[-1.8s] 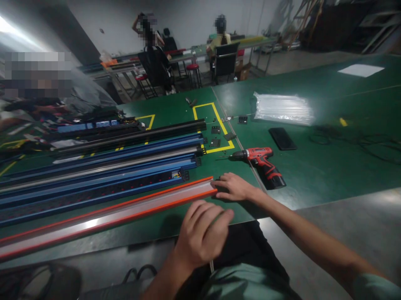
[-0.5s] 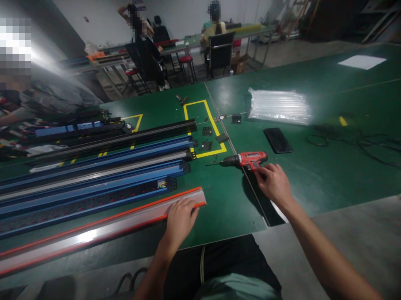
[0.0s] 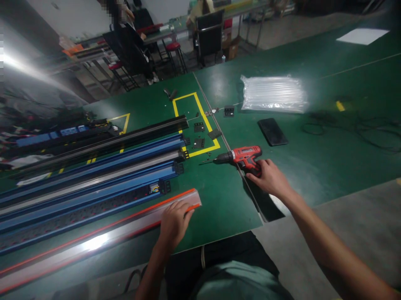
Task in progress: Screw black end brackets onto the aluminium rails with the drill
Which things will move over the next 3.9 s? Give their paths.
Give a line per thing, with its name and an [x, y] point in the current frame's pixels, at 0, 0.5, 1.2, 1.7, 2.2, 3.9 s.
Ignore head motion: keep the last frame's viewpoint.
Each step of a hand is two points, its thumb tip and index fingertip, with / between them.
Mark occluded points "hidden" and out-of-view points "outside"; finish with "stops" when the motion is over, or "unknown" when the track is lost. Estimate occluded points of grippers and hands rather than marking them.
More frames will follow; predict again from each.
red and black cordless drill: [246, 158] [247, 160] [253, 174] [259, 187] [262, 193] hidden
orange-edged aluminium rail: [103, 239] [107, 237] [75, 254] [87, 247] [87, 253] [81, 256]
left hand: [191, 210]/[192, 209] [191, 209]/[193, 209] [194, 207]/[195, 204] [194, 206]/[194, 204] [195, 195]/[195, 186] [191, 195]/[196, 202]

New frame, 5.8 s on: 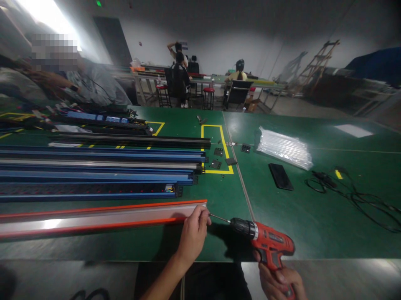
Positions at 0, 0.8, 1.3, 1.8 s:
left hand: [207, 211]/[208, 219] [205, 217]/[210, 220] [204, 220]/[210, 221] [205, 221]/[210, 222]

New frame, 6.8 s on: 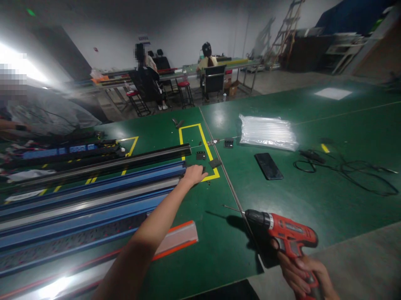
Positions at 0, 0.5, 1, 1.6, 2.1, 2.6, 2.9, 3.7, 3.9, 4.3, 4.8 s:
red and black cordless drill: [290, 236] [297, 240] [296, 241] [295, 243] [288, 245] [273, 242] [271, 240] [265, 235] [264, 235] [261, 234] [255, 227]
orange-edged aluminium rail: [100, 269] [100, 269] [100, 269] [100, 269] outside outside [75, 292] [104, 268] [102, 268] [100, 270] [99, 272]
black end bracket: [203, 169] [202, 192] [200, 225] [196, 229] [189, 236] [194, 235] [197, 233] [200, 230] stops
left hand: [207, 174]/[200, 173] [209, 203]/[209, 204] [215, 232]/[221, 219] [206, 246]/[219, 229] [206, 254]/[207, 237] [198, 244]/[196, 217] [196, 240]/[197, 218] stops

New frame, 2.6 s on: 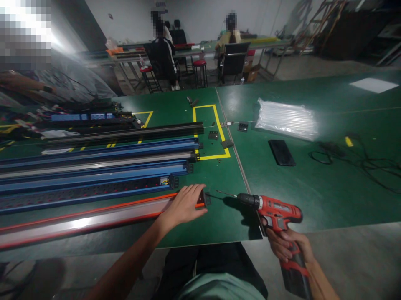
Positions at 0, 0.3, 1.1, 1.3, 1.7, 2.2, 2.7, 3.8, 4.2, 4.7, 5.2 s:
red and black cordless drill: [278, 214] [275, 213] [270, 209] [268, 209] [266, 208] [261, 202] [255, 199] [243, 194] stops
orange-edged aluminium rail: [103, 218] [113, 214] [133, 204] [131, 204] [129, 204] [129, 205] [118, 208] [84, 214] [72, 217] [63, 219] [68, 223]
black end bracket: [204, 198] [207, 197] [210, 195] [209, 195] [209, 195] [208, 195] [204, 195] [191, 195] stops
left hand: [205, 209]/[205, 187] [204, 205]/[206, 187] [204, 206]/[207, 188] [203, 206]/[207, 189] [203, 205]/[207, 189] [203, 206]/[206, 188] [201, 204]/[200, 189] [192, 202]/[192, 185] stops
right hand: [281, 233]/[269, 225] [279, 233]/[266, 224] [278, 232]/[263, 223] [276, 232]/[260, 223] [274, 231]/[257, 221] [271, 221]/[255, 215] [265, 213]/[255, 213] [242, 200]/[247, 208] [235, 204]/[246, 207] stops

